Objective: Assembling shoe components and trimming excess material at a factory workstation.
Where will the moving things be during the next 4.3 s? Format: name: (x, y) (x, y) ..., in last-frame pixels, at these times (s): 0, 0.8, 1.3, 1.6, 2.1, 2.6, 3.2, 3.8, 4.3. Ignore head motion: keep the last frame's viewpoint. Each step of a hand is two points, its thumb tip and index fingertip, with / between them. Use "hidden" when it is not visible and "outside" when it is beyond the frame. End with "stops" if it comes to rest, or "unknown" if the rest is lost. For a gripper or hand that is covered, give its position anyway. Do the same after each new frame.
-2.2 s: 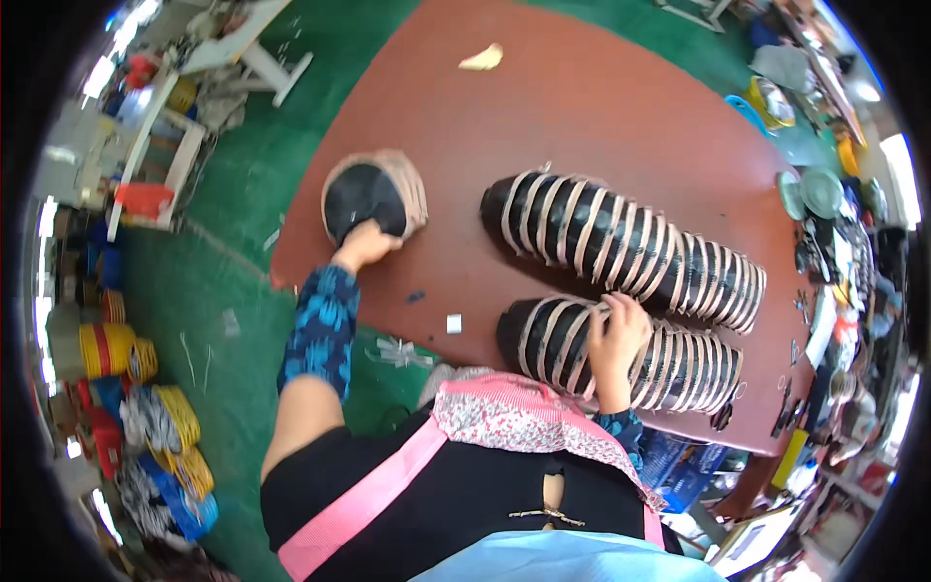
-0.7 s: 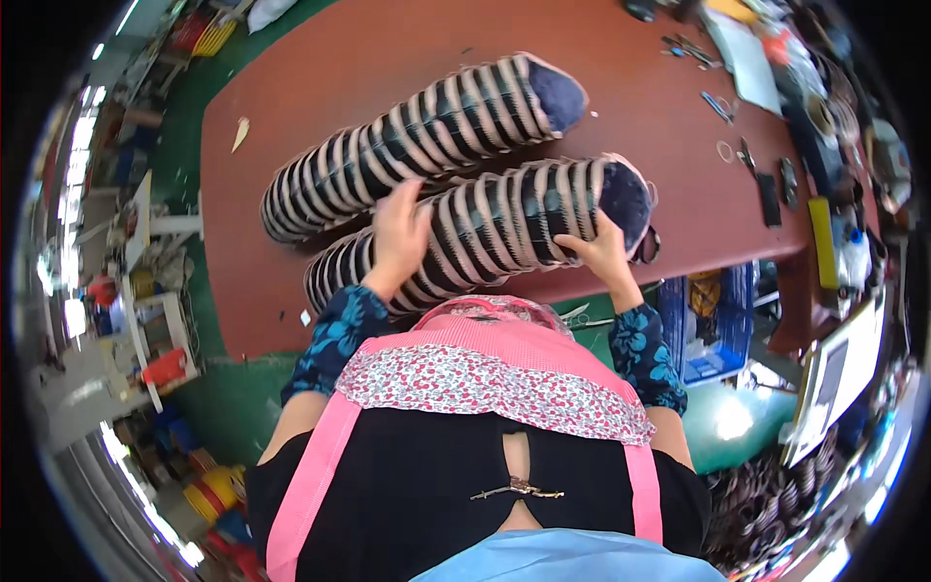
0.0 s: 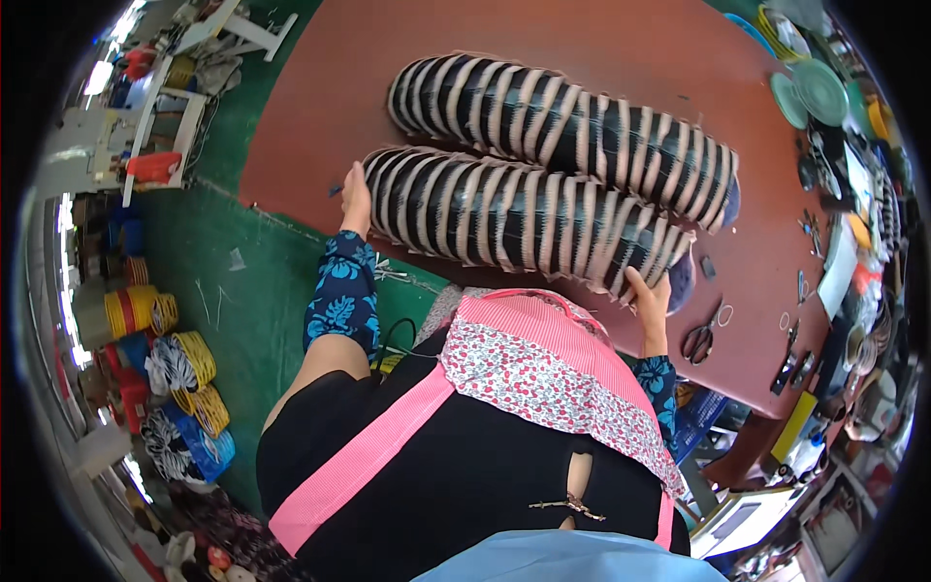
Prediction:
stack of black fur-lined shoe uppers: (618, 240) (624, 242) (624, 242) (624, 242) (624, 242) (624, 242) (628, 253) (593, 243) (587, 247)
stack of black fur-lined shoe uppers: (436, 201) (402, 195) (415, 204) (404, 200) (406, 201) (423, 204) (425, 200) (309, 167) (304, 159)
stack of black fur-lined shoe uppers: (458, 99) (458, 99) (458, 99) (458, 99) (458, 99) (458, 99) (458, 99) (458, 99) (481, 105)
left hand: (358, 160)/(368, 163) (366, 202)/(346, 163) (364, 196)/(400, 172) (428, 202)/(403, 161) (429, 200)/(480, 193) (504, 221)/(477, 185) (486, 214)/(490, 161) (301, 165)/(302, 130) (420, 104)/(414, 59)
right hand: (630, 267)/(638, 261) (617, 307)/(654, 328) (585, 315)/(625, 334) (582, 315)/(621, 335) (578, 315)/(617, 333) (576, 339)/(614, 333) (502, 257)/(508, 197) (482, 248)/(479, 190) (448, 258)/(457, 245)

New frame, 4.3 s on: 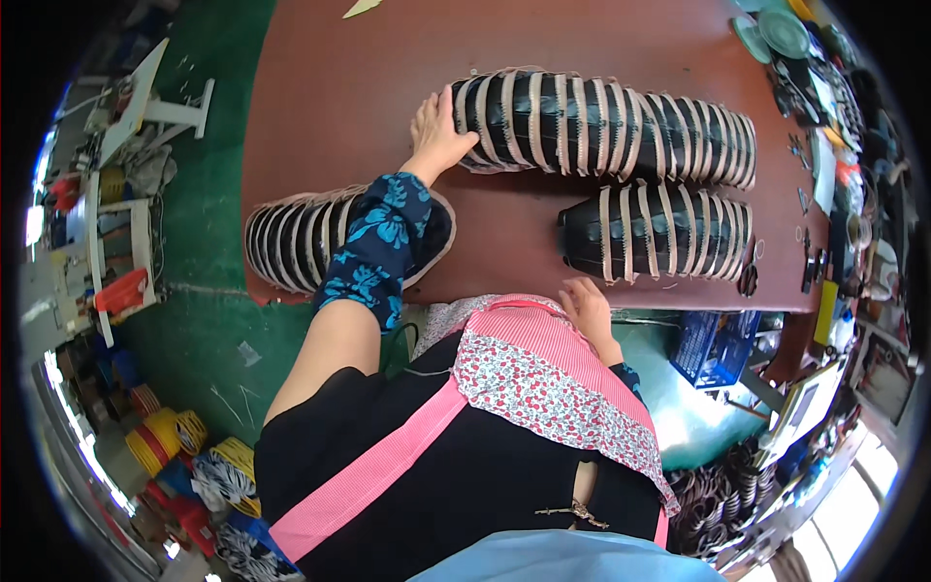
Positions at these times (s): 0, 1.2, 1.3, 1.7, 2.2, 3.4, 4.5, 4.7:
stack of black fur-lined shoe uppers: (516, 119) (511, 112) (514, 112) (505, 109) (379, 110) (372, 107) stops
thin white tying strip: hidden hidden hidden hidden hidden hidden (785, 237) (740, 214)
left hand: (472, 134)/(446, 84) (604, 122)/(596, 95) (622, 128)/(600, 87) (577, 127)/(586, 78) (369, 107)/(367, 67) (704, 148)/(671, 110) (702, 153)/(722, 139) (594, 170)/(578, 142)
right hand: (563, 291)/(568, 276) (626, 279)/(614, 277) (627, 278)/(616, 274) (627, 281)/(617, 275) (629, 291)/(617, 289) (713, 311)/(696, 310) (784, 270)/(781, 259) (752, 273)/(743, 269)

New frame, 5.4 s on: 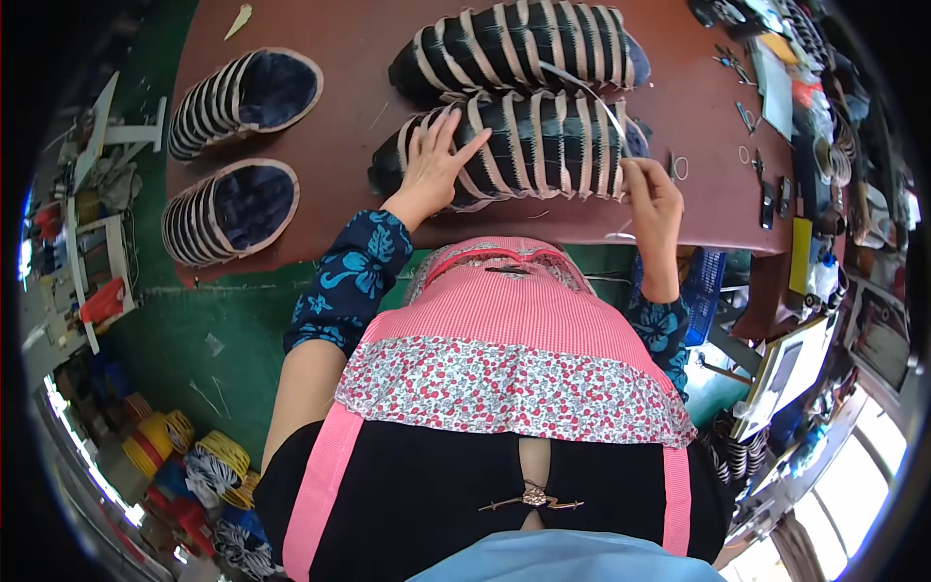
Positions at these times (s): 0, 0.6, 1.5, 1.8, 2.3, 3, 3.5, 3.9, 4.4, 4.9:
stack of black fur-lined shoe uppers: (512, 150) (535, 148) (504, 157) (518, 148) (586, 148) (555, 161) stops
stack of black fur-lined shoe uppers: (519, 51) (519, 51) (519, 51) (519, 51) (519, 51) (519, 51) (519, 51) (519, 51) (528, 72) (530, 85)
thin white tying strip: (608, 113) (670, 157) hidden hidden hidden (259, 68) (609, 92) (386, 66) (414, 160) (414, 160)
left hand: (437, 166)/(490, 132) (556, 136)/(598, 108) (388, 136)/(406, 139) (410, 132)/(442, 139) (471, 134)/(516, 140) (272, 79)/(292, 53) (647, 157)/(629, 112) (462, 79)/(424, 68) (409, 61)/(426, 67) (415, 62)/(443, 68)
right hand: (629, 166)/(621, 161) (692, 184)/(685, 183) (476, 84)/(458, 68) (402, 71)/(386, 60) (482, 39)/(471, 27) (543, 88)/(533, 75) (607, 170)/(598, 160) (686, 113)/(669, 110) outside (600, 45)/(578, 47)

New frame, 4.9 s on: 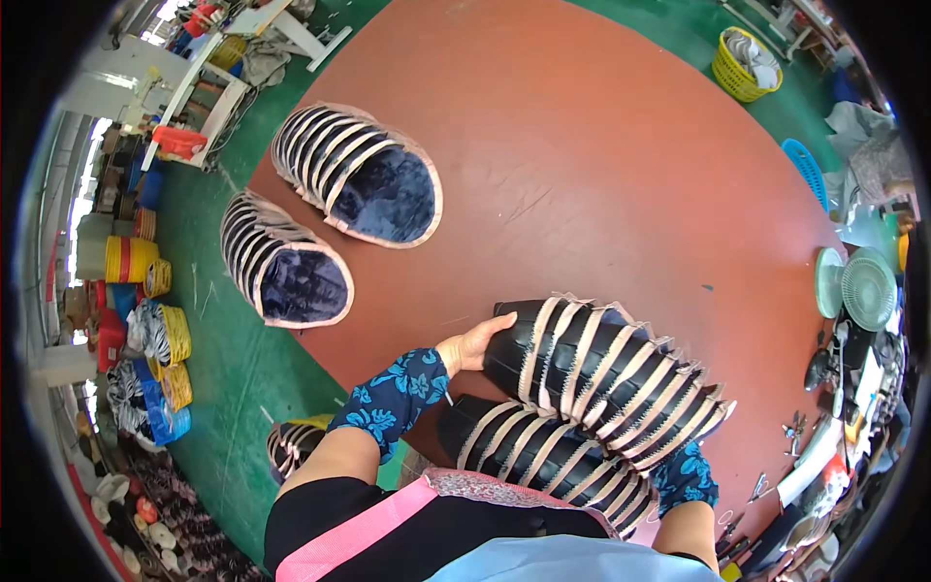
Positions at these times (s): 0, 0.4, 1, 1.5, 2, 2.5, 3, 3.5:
stack of black fur-lined shoe uppers: (541, 463) (541, 463) (541, 463) (541, 463) (541, 463) (586, 480) (597, 486) (634, 514)
stack of black fur-lined shoe uppers: (604, 378) (607, 379) (613, 362) (602, 365) (620, 349) stops
thin white tying strip: (448, 397) hidden hidden hidden hidden (690, 473) (638, 502) (622, 517)
left hand: (514, 313)/(537, 328) (484, 327)/(526, 338) (703, 467)/(725, 426) (688, 412)/(696, 394) (685, 462)/(680, 451) (679, 465)/(683, 459) (658, 483)/(661, 481) (644, 506)/(642, 502)
right hand: (680, 420)/(664, 404) (419, 286)/(412, 263) (643, 374)/(637, 346) (663, 420)/(653, 395) (694, 456)/(684, 436) (646, 528)/(663, 521) (635, 484)/(623, 470) (662, 464)/(668, 463)

